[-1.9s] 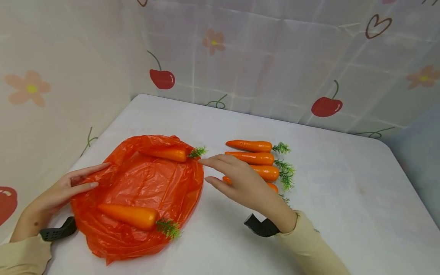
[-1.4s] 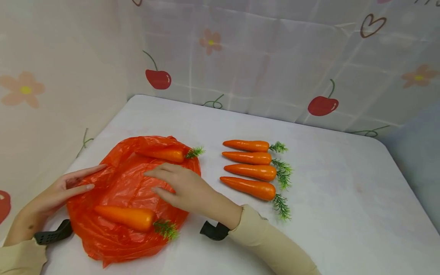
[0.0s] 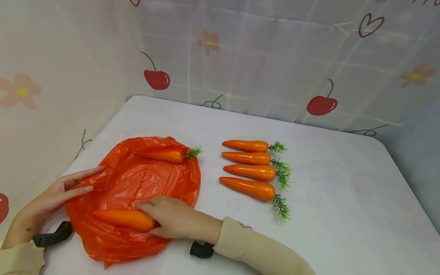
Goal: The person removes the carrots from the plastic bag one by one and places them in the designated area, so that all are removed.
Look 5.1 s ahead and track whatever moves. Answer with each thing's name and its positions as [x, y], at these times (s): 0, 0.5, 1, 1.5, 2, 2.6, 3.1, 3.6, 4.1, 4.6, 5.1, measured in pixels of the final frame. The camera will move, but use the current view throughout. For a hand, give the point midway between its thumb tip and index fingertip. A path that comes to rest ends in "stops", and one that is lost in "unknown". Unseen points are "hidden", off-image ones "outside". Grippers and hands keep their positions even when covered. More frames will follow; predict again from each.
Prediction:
orange carrot with green leaves: [129, 218] [130, 217] [131, 211] [137, 203] [160, 193] [188, 184] [213, 186] [223, 194] [231, 199] [243, 204] [247, 208]
right hand: [141, 221] [144, 217] [144, 209] [152, 199] [176, 190] [205, 184] [228, 186] [240, 194] [248, 200] [260, 205] [264, 210]

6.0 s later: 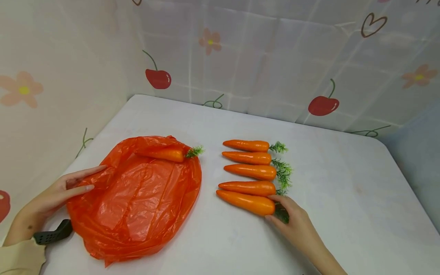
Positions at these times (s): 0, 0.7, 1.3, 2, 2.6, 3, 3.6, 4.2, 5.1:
orange carrot with green leaves: [165, 154] [165, 154] [165, 154] [165, 154] [165, 154] [164, 154] [164, 157] [162, 161] [177, 162]
right hand: [269, 207] [270, 208] [270, 203] [207, 165] [171, 161] [170, 157] [171, 159] [171, 162] [189, 162]

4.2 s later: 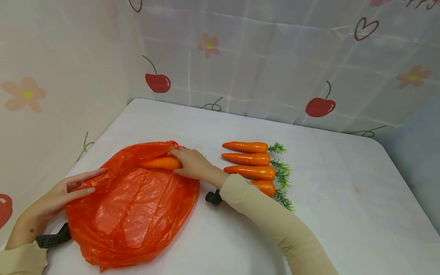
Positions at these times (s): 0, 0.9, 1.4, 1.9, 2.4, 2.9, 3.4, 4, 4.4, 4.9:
orange carrot with green leaves: [163, 163] [178, 164] [192, 166] [206, 173] [230, 185] [248, 203] [252, 222] [249, 225] [250, 222] [252, 219]
right hand: [172, 164] [189, 164] [205, 166] [220, 175] [242, 187] [263, 204] [268, 223] [264, 226] [265, 224] [268, 223]

